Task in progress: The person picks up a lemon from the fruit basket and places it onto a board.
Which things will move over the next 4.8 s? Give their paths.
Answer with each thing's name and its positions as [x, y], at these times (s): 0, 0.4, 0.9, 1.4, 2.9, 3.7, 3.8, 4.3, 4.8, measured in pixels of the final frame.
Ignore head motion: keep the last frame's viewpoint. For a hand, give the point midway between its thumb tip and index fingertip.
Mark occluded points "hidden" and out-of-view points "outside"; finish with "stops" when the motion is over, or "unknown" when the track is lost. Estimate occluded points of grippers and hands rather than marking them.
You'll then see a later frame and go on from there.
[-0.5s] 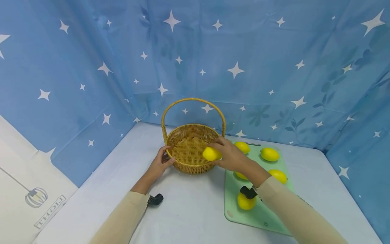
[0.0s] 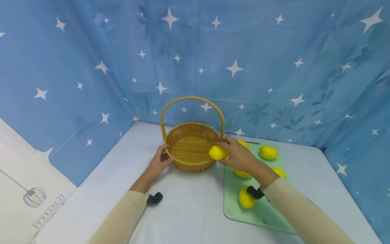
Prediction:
yellow lemon: [219, 152] [223, 154] [233, 159] [241, 164] [268, 180] [275, 188] [276, 189] [278, 194] [279, 198]
right hand: [219, 153] [224, 155] [235, 159] [242, 165] [270, 182] [276, 190] [277, 192] [278, 197] [279, 200]

